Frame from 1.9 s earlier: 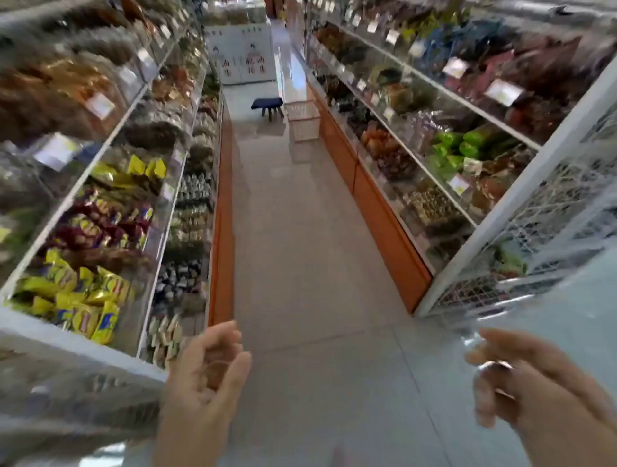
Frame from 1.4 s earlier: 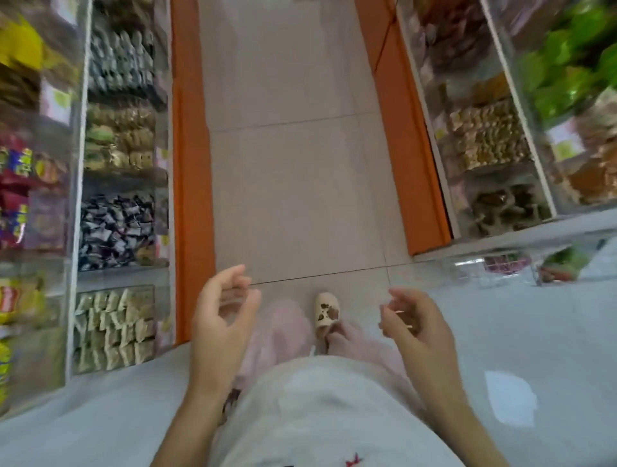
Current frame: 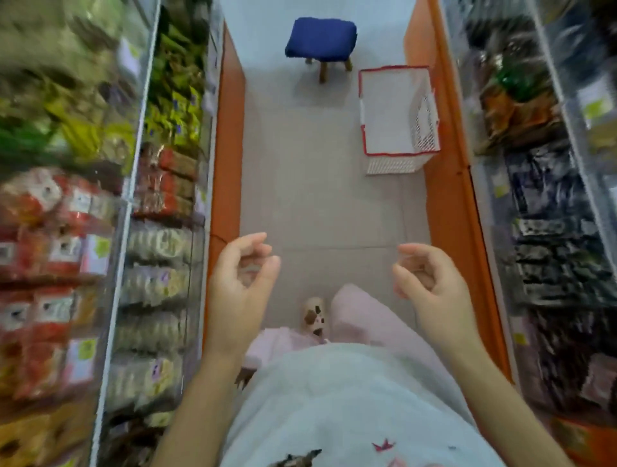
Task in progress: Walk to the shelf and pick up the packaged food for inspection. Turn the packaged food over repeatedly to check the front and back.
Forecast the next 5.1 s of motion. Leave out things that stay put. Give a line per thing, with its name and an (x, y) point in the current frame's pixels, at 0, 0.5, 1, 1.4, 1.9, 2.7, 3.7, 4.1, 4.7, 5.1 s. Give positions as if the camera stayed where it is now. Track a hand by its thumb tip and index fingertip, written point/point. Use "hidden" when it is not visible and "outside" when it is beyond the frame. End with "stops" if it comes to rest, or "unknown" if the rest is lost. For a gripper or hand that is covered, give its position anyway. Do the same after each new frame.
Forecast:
left hand: (272, 256)/(267, 232) outside outside outside outside outside outside outside outside outside
right hand: (394, 268)/(396, 247) outside outside outside outside outside outside outside outside outside

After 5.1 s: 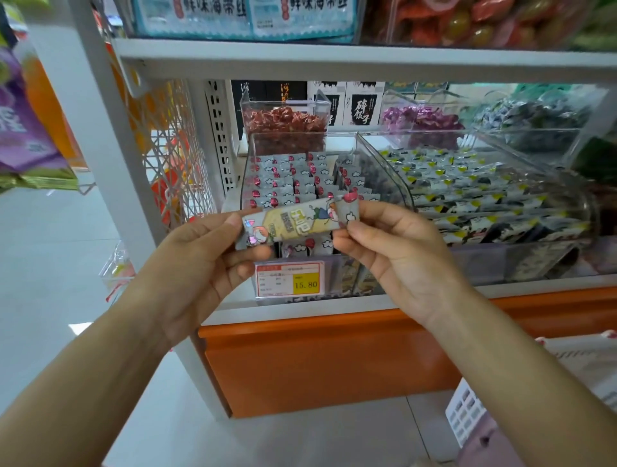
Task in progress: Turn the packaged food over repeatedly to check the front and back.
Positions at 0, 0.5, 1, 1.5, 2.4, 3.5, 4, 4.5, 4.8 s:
silver and yellow cartoon snack bar: (297, 221) (309, 222) (310, 240) (304, 246) (304, 261) (310, 274) (315, 266) (293, 251) (293, 247)
left hand: (241, 217)/(267, 222) (258, 229)/(279, 199) (276, 234)/(294, 208) (262, 236)/(262, 247) (283, 246)/(286, 239) (292, 252)/(284, 264) (296, 252)/(305, 235) (267, 219)/(287, 217) (258, 213)/(280, 211)
right hand: (346, 230)/(342, 211) (354, 213)/(344, 205) (337, 223)/(330, 207) (330, 229)/(325, 213) (311, 239)/(309, 234) (301, 242)/(295, 258) (320, 242)/(309, 243) (329, 263)/(306, 240) (330, 253)/(309, 237)

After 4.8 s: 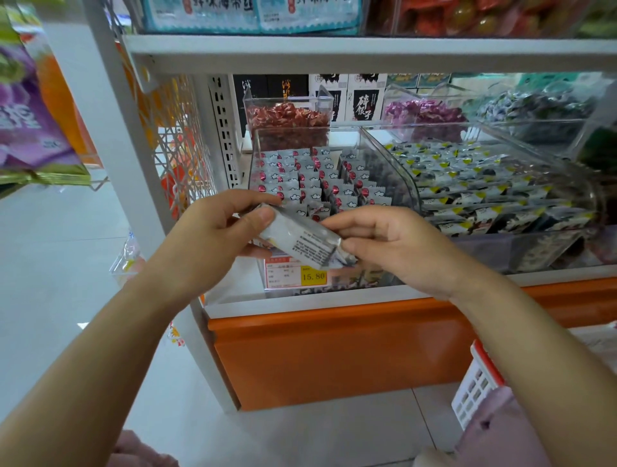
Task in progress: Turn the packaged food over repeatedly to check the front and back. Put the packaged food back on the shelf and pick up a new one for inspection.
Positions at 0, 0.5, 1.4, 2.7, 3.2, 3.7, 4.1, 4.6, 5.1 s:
silver and yellow cartoon snack bar: (302, 239) (305, 198) hidden hidden hidden hidden hidden hidden hidden
silver and yellow cartoon snack bar: hidden hidden hidden (309, 196) (321, 188) (316, 200) (317, 205) (327, 215) (339, 223)
left hand: (267, 206)/(288, 204) (240, 167)/(252, 194) (241, 194)/(249, 165) (257, 184)/(257, 197) (267, 204)/(266, 184) (280, 204)/(286, 180) (289, 203)/(292, 178) (306, 213)/(308, 187) (322, 207)/(315, 212)
right hand: (338, 244)/(317, 228) (342, 175)/(331, 171) (265, 209)/(265, 206) (355, 210)/(348, 196) (367, 196)/(366, 192) (364, 182)/(358, 191) (351, 195)/(342, 181) (344, 202)/(339, 189) (348, 194)/(350, 211)

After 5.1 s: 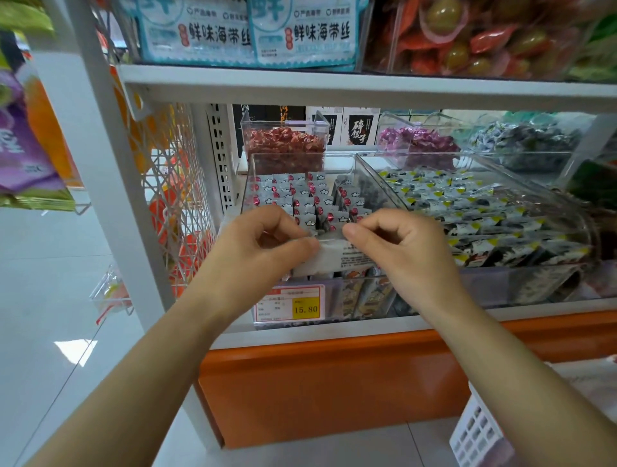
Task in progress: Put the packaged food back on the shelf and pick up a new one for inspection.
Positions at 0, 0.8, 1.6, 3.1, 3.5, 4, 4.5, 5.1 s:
silver and yellow cartoon snack bar: (334, 256) (336, 255) (321, 210) hidden hidden hidden hidden hidden
silver and yellow cartoon snack bar: hidden hidden hidden (316, 196) (336, 220) (344, 221) (339, 226) (335, 241)
left hand: (317, 239)/(309, 244) (304, 239)/(314, 227) (263, 261)/(265, 253) (250, 209)/(255, 181) (277, 217)/(292, 229) (294, 236)/(299, 250) (289, 233)/(293, 232) (303, 244)/(311, 215)
right hand: (343, 226)/(345, 244) (359, 240)/(355, 249) (339, 196)/(345, 188) (357, 175)/(355, 183) (381, 229)/(379, 218) (389, 229)/(391, 219) (388, 232)/(384, 219) (362, 233)/(359, 224)

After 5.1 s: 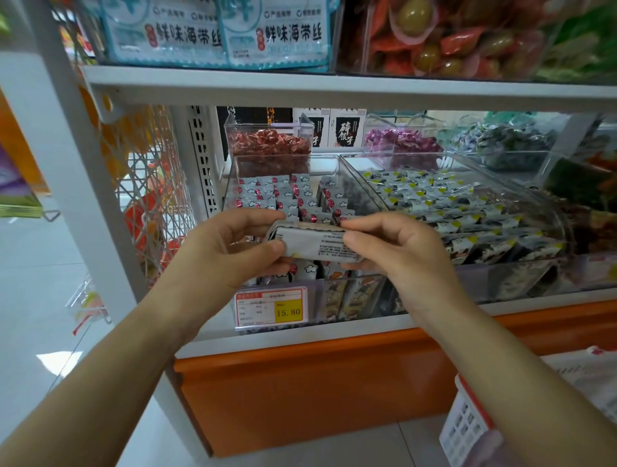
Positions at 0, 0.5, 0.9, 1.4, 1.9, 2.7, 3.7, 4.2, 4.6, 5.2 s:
silver and yellow cartoon snack bar: (314, 243) (310, 268) (314, 264) (311, 255) (322, 211) hidden hidden hidden hidden hidden
silver and yellow cartoon snack bar: hidden hidden hidden hidden hidden hidden (318, 223) (317, 231) (333, 228) (325, 228)
left hand: (282, 247)/(290, 217) (292, 243)/(284, 262) (290, 263)/(289, 245) (277, 238)/(286, 235) (245, 241)/(247, 222) (244, 258)/(221, 197) (268, 227)/(268, 215) (260, 223)/(271, 239) (284, 234)/(288, 247) (271, 233)/(276, 245)
right hand: (342, 234)/(338, 225) (332, 242)/(332, 247) (335, 237)/(330, 245) (344, 237)/(331, 240) (339, 204)/(347, 189) (250, 226)/(234, 231) (361, 199)/(354, 205) (367, 241)/(356, 220) (374, 230)/(378, 219) (373, 229)/(377, 219)

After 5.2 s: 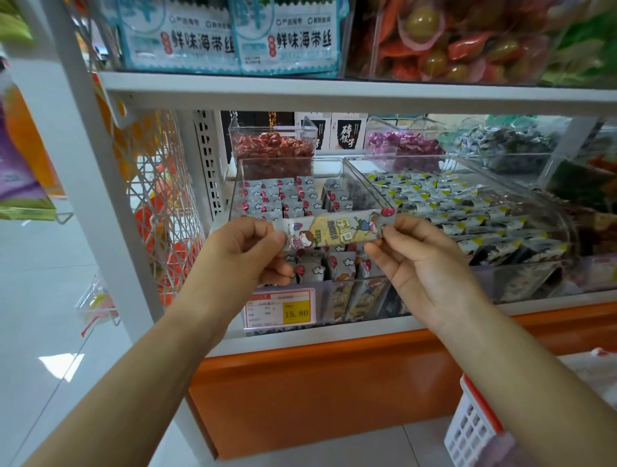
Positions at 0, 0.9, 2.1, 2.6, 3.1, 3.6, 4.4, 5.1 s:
silver and yellow cartoon snack bar: (334, 230) (323, 248) (323, 262) (332, 266) (317, 239) (335, 218) (293, 207) (263, 219)
left hand: (280, 235)/(285, 247) (288, 236)/(293, 215) (302, 241)/(298, 246) (304, 255)/(308, 235) (287, 236)/(287, 219) (263, 237)/(263, 206) (264, 251)/(264, 253) (254, 265)/(265, 254)
right hand: (380, 231)/(385, 221) (345, 238)/(339, 226) (343, 236)/(337, 245) (355, 250)/(350, 261) (343, 254)/(334, 213) (348, 210)/(357, 199) (303, 196)/(314, 186) (242, 225)/(253, 196)

